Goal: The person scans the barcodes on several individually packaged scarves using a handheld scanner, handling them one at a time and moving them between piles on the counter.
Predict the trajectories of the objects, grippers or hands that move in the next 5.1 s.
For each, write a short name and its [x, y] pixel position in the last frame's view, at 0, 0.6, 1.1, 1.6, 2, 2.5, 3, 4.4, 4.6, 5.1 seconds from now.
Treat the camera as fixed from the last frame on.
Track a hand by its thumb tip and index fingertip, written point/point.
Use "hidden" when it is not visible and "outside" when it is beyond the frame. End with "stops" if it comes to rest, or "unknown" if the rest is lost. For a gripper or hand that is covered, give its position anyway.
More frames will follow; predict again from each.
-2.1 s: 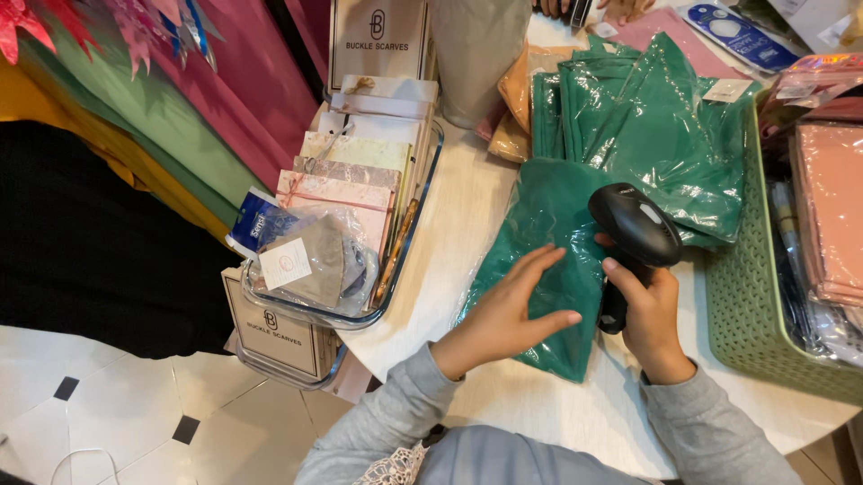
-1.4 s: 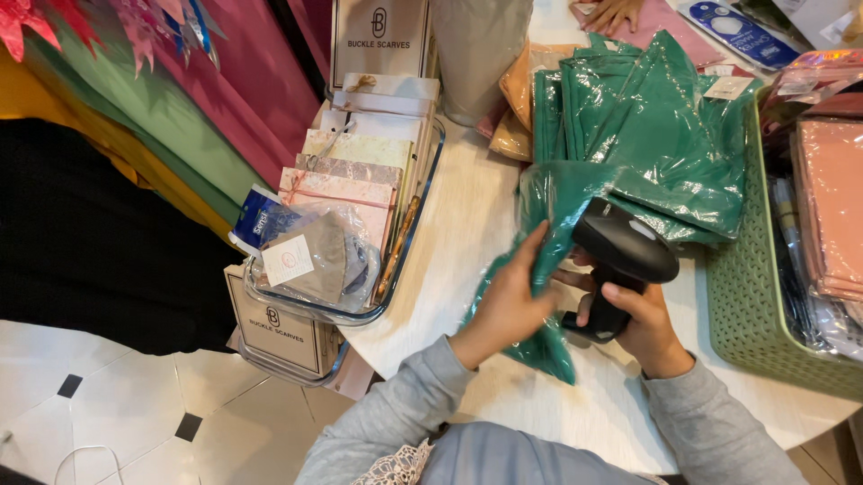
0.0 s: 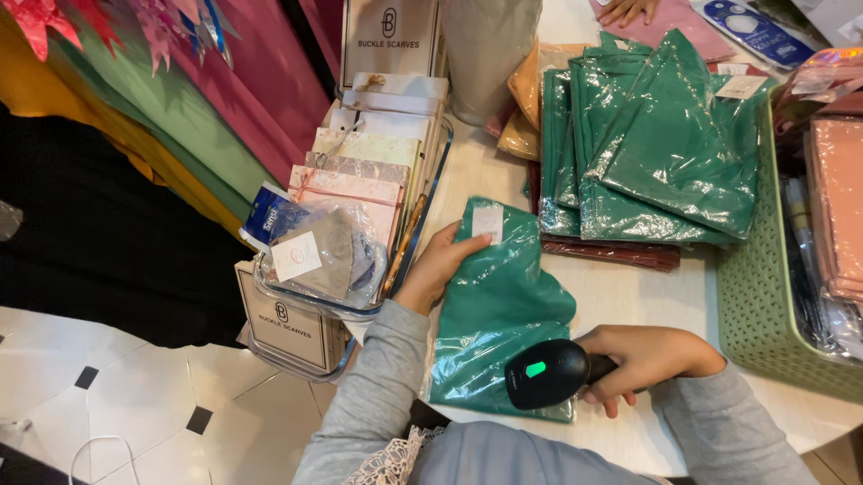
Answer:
black handheld barcode scanner: [560, 372] [577, 302] [554, 330] [562, 309] [578, 278] [575, 275] [572, 278] [569, 282] [568, 281] [585, 286]
green scarf in plastic wrap: [502, 313] [506, 323] [512, 324] [495, 287] [519, 296] [511, 294] [508, 291] [507, 292] [507, 292] [529, 324]
left hand: [490, 238]/[490, 225] [473, 236]/[477, 228] [486, 244]/[492, 240] [447, 218]/[448, 215] [475, 243]/[434, 194] [474, 243]/[472, 207] [473, 243]/[461, 203] [473, 244]/[467, 202] [473, 244]/[468, 203] [483, 295]/[474, 238]
right hand: [592, 398]/[584, 396] [575, 333]/[559, 328] [557, 357]/[548, 356] [561, 337]/[548, 332] [568, 293]/[566, 297] [564, 291]/[575, 304] [560, 298]/[568, 306] [557, 307]/[568, 329] [557, 308]/[565, 323] [575, 305]/[563, 279]

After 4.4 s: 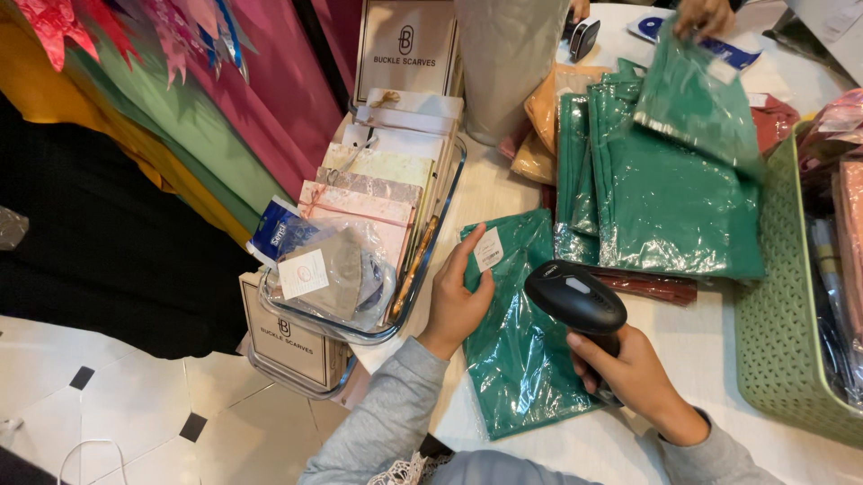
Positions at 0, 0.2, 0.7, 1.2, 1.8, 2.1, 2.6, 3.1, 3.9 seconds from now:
black handheld barcode scanner: [583, 314] [582, 313] [600, 319] [626, 336] [731, 146] [669, 186] [697, 162] outside outside
green scarf in plastic wrap: [523, 327] [523, 327] [533, 356] [555, 363] [680, 144] [676, 151] [667, 183] [680, 175] [680, 175]
left hand: [485, 270]/[482, 229] [486, 270]/[483, 229] [495, 324]/[487, 264] [498, 334]/[447, 261] [614, 178]/[630, 100] [632, 273]/[632, 218] [616, 300]/[631, 234] [641, 303]/[671, 212] [731, 337]/[777, 254]
right hand: [570, 339]/[581, 363] [570, 340]/[578, 356] [589, 338]/[576, 309] [613, 371]/[618, 330] [706, 187]/[745, 133] [650, 207]/[667, 201] [673, 206]/[680, 203] [844, 224]/[857, 218] outside

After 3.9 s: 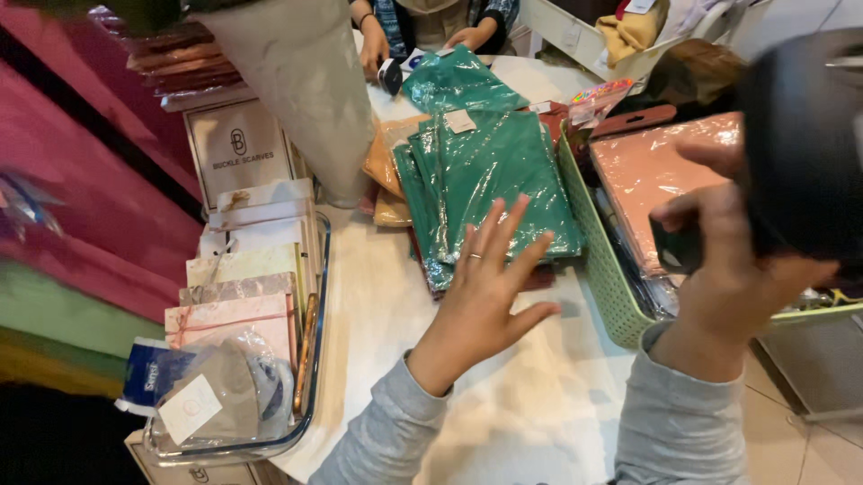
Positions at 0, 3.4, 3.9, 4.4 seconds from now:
peach scarf in plastic wrap: [654, 175] [444, 373] [437, 378] [413, 387]
left hand: [559, 306]/[551, 233] [380, 314]/[370, 296] [360, 330]/[362, 323] [343, 324]/[362, 306]

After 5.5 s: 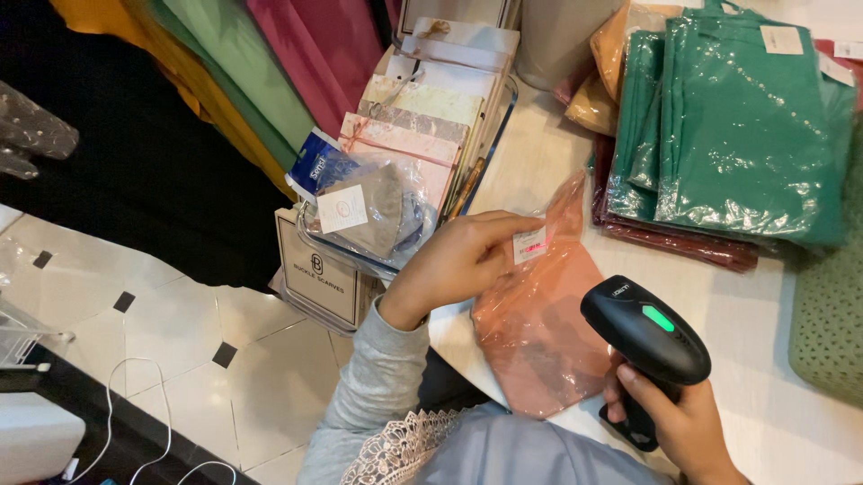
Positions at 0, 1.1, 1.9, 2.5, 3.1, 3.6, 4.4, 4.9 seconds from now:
black handheld barcode scanner: [645, 348] [680, 365] outside [764, 189] outside outside outside outside
peach scarf in plastic wrap: [546, 313] [578, 345] [761, 117] [786, 107] stops
peach scarf in plastic wrap: hidden outside outside outside outside outside outside [731, 265]
left hand: [495, 255]/[543, 223] [556, 363]/[592, 379] [730, 68]/outside [688, 244]/[692, 201] outside outside [806, 232]/[822, 255] [630, 201]/[638, 190]
right hand: [621, 372]/[614, 365] [660, 405]/[632, 289] [849, 137]/outside [727, 201]/[741, 189] outside outside outside [854, 449]/[846, 393]

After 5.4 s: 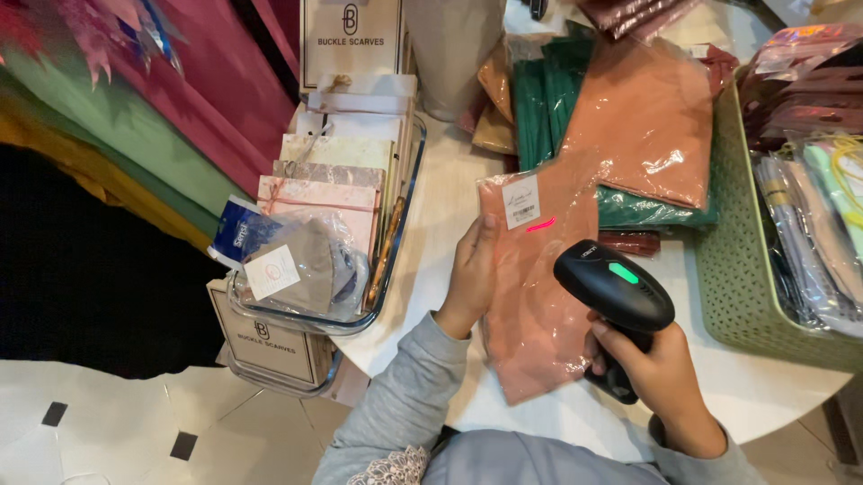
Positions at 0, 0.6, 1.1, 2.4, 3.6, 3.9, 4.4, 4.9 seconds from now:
black handheld barcode scanner: [616, 304] [625, 305] [627, 308] [643, 295] outside [593, 95] [626, 146] [654, 326]
peach scarf in plastic wrap: [542, 280] [547, 280] [548, 280] [540, 324] [575, 63] [546, 78] [579, 33] [552, 70]
left hand: [490, 216]/[517, 208] [496, 221]/[519, 206] [500, 224]/[521, 207] [491, 233]/[524, 244] [507, 74]/[534, 13] [543, 198]/[547, 113] [562, 82]/[595, 30] [603, 196]/[612, 114]
right hand: [598, 327]/[595, 327] [603, 325]/[599, 325] [605, 328]/[602, 331] [634, 326]/[637, 281] [614, 37]/outside [583, 138]/[613, 104] [619, 198]/[654, 109] [634, 341]/[614, 321]

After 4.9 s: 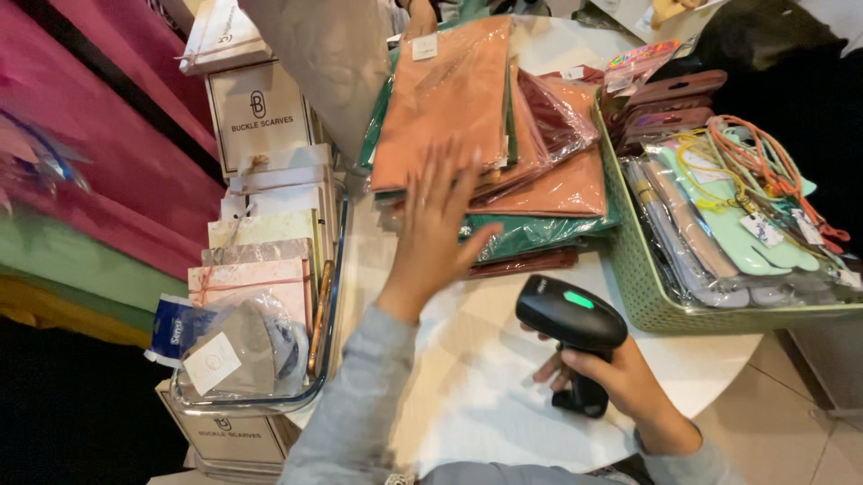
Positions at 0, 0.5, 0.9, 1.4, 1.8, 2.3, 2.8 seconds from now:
black handheld barcode scanner: [576, 333] [593, 365] [598, 376] [603, 367] [606, 368] [609, 375] [600, 367]
left hand: [499, 225]/[479, 158] [491, 420]/[479, 370] [487, 420]/[477, 381] [480, 415]/[472, 380] [480, 415]/[471, 379] [477, 415]/[471, 379] [486, 367]/[478, 352]
right hand: [561, 351]/[543, 336] [594, 361]/[559, 359] [601, 369]/[562, 361] [607, 364]/[567, 355] [612, 363]/[572, 356] [617, 367]/[579, 357] [600, 371]/[571, 359]

